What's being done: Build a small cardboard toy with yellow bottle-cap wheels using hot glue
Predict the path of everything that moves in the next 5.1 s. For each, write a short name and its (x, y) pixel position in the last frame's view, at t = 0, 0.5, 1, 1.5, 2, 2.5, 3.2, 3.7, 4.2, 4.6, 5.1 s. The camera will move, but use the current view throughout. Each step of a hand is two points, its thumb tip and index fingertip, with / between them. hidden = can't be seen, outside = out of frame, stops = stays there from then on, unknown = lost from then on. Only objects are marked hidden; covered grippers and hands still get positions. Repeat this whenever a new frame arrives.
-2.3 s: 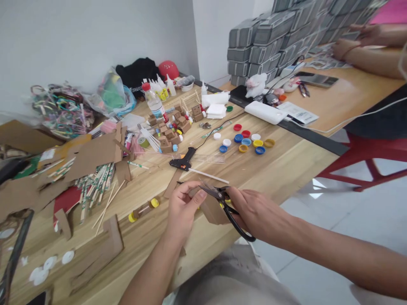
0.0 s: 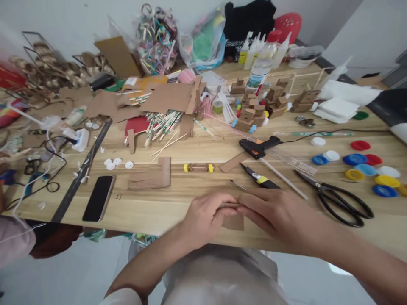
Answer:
small folded cardboard strip: (233, 217) (208, 218) (201, 184) (205, 146) (203, 154) (200, 161) (200, 161) (201, 171) (201, 174) stops
left hand: (233, 207)/(240, 207) (204, 201)/(205, 214) (197, 162)/(197, 176) (195, 158)/(195, 159) (191, 165)/(194, 155) (191, 172)/(194, 162) (192, 171)/(191, 170) (188, 170)/(197, 166) stops
right hand: (238, 206)/(243, 218) (210, 202)/(223, 221) (211, 173)/(195, 173) (206, 149)/(213, 159) (204, 154)/(213, 163) (202, 160)/(209, 168) (202, 161)/(206, 169) (205, 166)/(197, 170) (209, 170)/(196, 170) (199, 174)/(196, 169) (209, 172)/(196, 170)

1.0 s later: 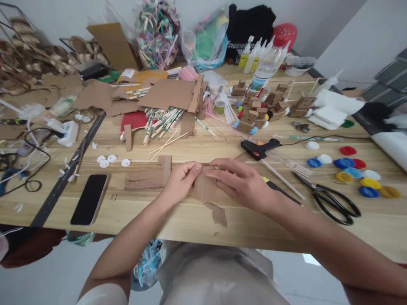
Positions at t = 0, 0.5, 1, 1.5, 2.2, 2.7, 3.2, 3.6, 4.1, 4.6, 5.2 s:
small folded cardboard strip: (207, 185) (211, 145) (206, 153) (202, 160) (202, 161) (203, 171) (202, 174) (202, 174) (202, 174) (201, 173) (204, 160)
left hand: (207, 162)/(202, 176) (199, 157)/(199, 158) (192, 164)/(196, 155) (192, 171)/(195, 161) (192, 171)/(192, 169) (189, 170)/(198, 166) (189, 169)/(197, 166) (189, 169)/(197, 167) (189, 169)/(197, 167) (192, 171)/(197, 168) (196, 171)/(200, 160)
right hand: (219, 173)/(201, 172) (213, 148)/(220, 159) (208, 153)/(217, 163) (204, 159)/(212, 168) (204, 161)/(208, 169) (207, 166)/(198, 169) (212, 170)/(197, 169) (202, 174)/(198, 168) (211, 172)/(198, 170) (209, 169)/(198, 172) (204, 158)/(203, 162)

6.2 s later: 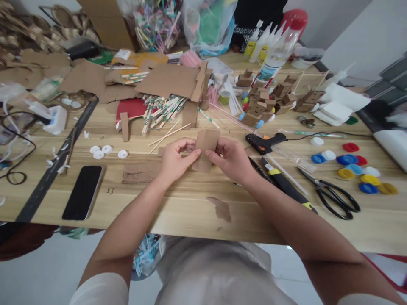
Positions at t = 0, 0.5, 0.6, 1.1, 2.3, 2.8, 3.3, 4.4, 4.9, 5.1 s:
small folded cardboard strip: (205, 149) (207, 150) (206, 149) (207, 152) (210, 160) (213, 167) (216, 171) (214, 163) (212, 166) (215, 167)
left hand: (202, 151)/(196, 149) (202, 152)/(196, 149) (202, 151)/(195, 149) (207, 153)/(193, 146) (213, 157)/(202, 149) (217, 158)/(205, 157) (222, 162)/(212, 164) (211, 154)/(213, 148) (212, 155)/(210, 152) (216, 158)/(213, 154)
right hand: (203, 153)/(208, 155) (201, 153)/(205, 153) (201, 152)/(205, 153) (201, 152)/(208, 150) (207, 152)/(209, 155) (207, 157)/(216, 162) (216, 162)/(219, 169) (220, 159)/(218, 157) (216, 163)/(217, 161) (215, 164)/(210, 157)

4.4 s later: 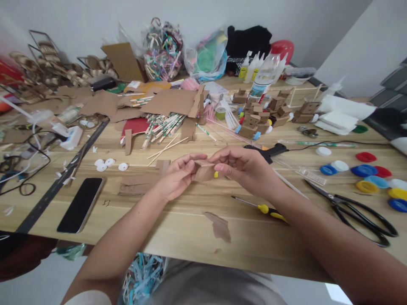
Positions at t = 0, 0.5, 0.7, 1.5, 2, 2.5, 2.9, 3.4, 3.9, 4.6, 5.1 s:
cardboard axle base with yellow wheels: (212, 175) (204, 172) (202, 172) (194, 170) (194, 172) (202, 172) (201, 172) (201, 173) (201, 170) (204, 169) (203, 167)
left hand: (198, 161)/(205, 158) (202, 164)/(203, 162) (206, 166)/(205, 164) (193, 174)/(192, 159) (198, 182)/(199, 166) (200, 181)/(201, 169) (196, 180)/(200, 169) (196, 179)/(201, 168) (199, 177)/(202, 165) (202, 175)/(204, 161) (207, 173)/(206, 158)
right hand: (207, 166)/(209, 166) (210, 173)/(210, 171) (207, 174)/(203, 166) (203, 171)/(202, 166) (200, 173)/(198, 168) (210, 172)/(201, 162) (212, 177)/(200, 161) (213, 176)/(201, 161) (213, 172)/(203, 157) (218, 170)/(208, 162) (220, 167)/(208, 161)

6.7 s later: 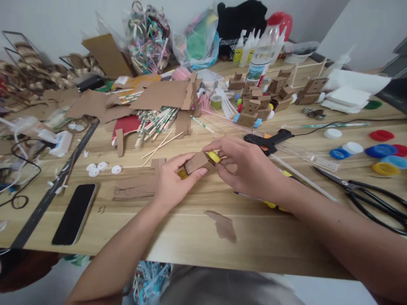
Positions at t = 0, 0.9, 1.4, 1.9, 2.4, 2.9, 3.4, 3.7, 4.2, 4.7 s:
small folded cardboard strip: (197, 163) (198, 162) (191, 154) (192, 156) (195, 154) (195, 162) (196, 161) (206, 141) (199, 168) (193, 155)
cardboard axle base with yellow wheels: (198, 165) (195, 169) (186, 160) (190, 158) (191, 155) (195, 159) (190, 171) (198, 170) stops
left hand: (207, 168)/(201, 157) (207, 164)/(202, 158) (190, 147)/(193, 153) (199, 156)/(194, 151) (202, 162)/(197, 148) (189, 170)/(189, 153) (199, 176)/(193, 153) (187, 152)/(182, 143) (201, 165)/(193, 163) (193, 155)/(179, 161)
right hand: (217, 163)/(200, 157) (203, 162)/(196, 153) (202, 161)/(198, 142) (191, 160)/(206, 157) (194, 159)/(208, 159) (193, 165)/(203, 165) (193, 161)/(202, 161) (203, 144)/(216, 147) (198, 166)/(203, 169) (279, 156)/(277, 159)

